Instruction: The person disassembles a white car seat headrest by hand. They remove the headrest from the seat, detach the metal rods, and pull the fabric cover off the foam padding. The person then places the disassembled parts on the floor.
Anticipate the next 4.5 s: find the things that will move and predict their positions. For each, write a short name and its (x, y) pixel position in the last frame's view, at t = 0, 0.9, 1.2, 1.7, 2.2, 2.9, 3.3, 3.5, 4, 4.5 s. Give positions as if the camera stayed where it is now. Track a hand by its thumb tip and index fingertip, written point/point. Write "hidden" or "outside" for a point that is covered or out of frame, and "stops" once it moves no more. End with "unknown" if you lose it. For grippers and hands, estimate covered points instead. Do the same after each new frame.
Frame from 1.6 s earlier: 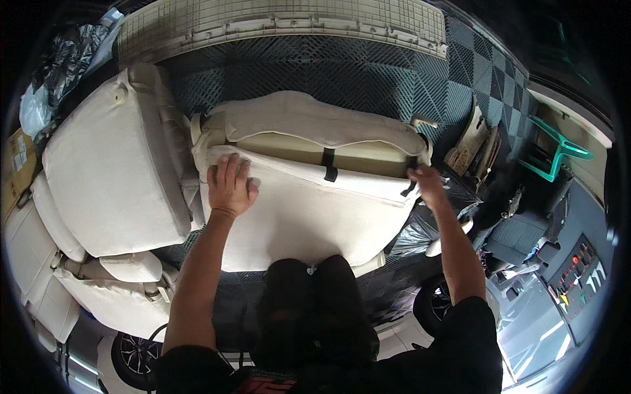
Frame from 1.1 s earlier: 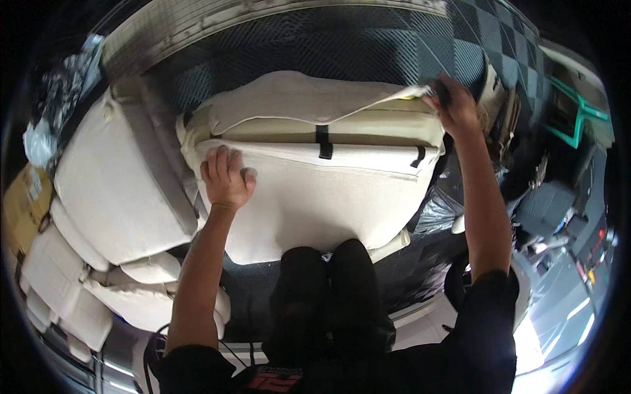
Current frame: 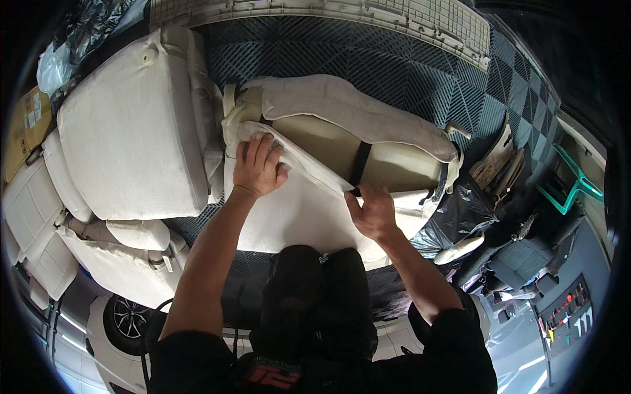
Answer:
white fabric seat cover: (327, 182) (324, 187) (323, 187) (308, 190) (294, 191) (295, 186) (292, 187) (294, 191) (290, 191) (325, 192)
left hand: (282, 168)/(279, 147) (289, 165)/(284, 142) (274, 154)/(269, 134) (262, 96)/(256, 97) (235, 97)/(240, 91) (262, 125)/(256, 101) (259, 124)/(255, 106) (256, 128)/(256, 107) (261, 140)/(263, 130) (253, 141)/(252, 140)
right hand: (350, 194)/(356, 192) (287, 147)/(292, 142) (296, 153)/(300, 151) (282, 109)/(297, 97) (266, 122)/(281, 105) (277, 126)/(295, 100) (277, 126)/(296, 106) (268, 148)/(283, 137) (265, 129)/(277, 129) (280, 110)/(279, 102)

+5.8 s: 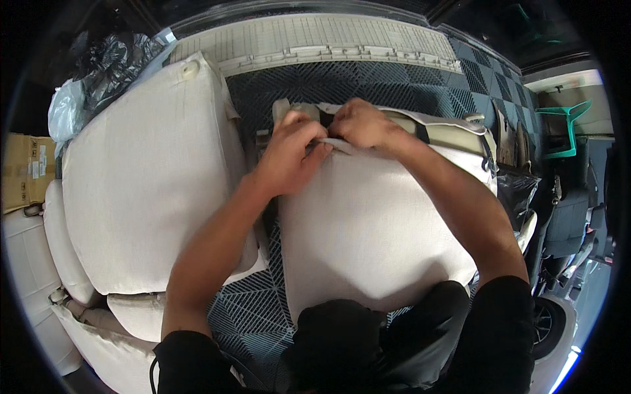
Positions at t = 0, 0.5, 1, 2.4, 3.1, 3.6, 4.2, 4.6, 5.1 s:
white fabric seat cover: (380, 207) (376, 211) (375, 209) (373, 207) (371, 209) (374, 204) (371, 208) (367, 204) (366, 203)
left hand: (325, 150)/(324, 140) (322, 154)/(324, 147) (323, 149)/(321, 143) (327, 152)/(327, 146) (326, 170)/(327, 147) (326, 167)/(329, 147) (274, 110)/(278, 89) (292, 143)/(303, 118) (305, 150)/(308, 123)
right hand: (332, 131)/(334, 132) (332, 136)/(345, 142) (336, 131)/(347, 133) (341, 134)/(347, 138) (334, 143)/(345, 151) (401, 125)/(409, 122) (370, 183)/(376, 163) (332, 130)/(329, 106) (335, 116)/(339, 110)

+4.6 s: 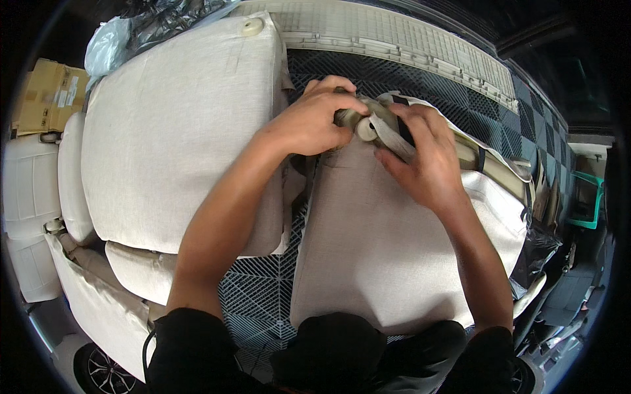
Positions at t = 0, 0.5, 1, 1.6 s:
white fabric seat cover: (402, 222) (400, 220) (403, 224) (423, 232)
left hand: (345, 136)/(362, 112) (357, 147)/(367, 119) (368, 149)/(374, 121) (342, 162)/(324, 127)
right hand: (394, 135)/(399, 108) (397, 120)/(402, 115) (401, 132)/(408, 116) (450, 344)/(461, 337)

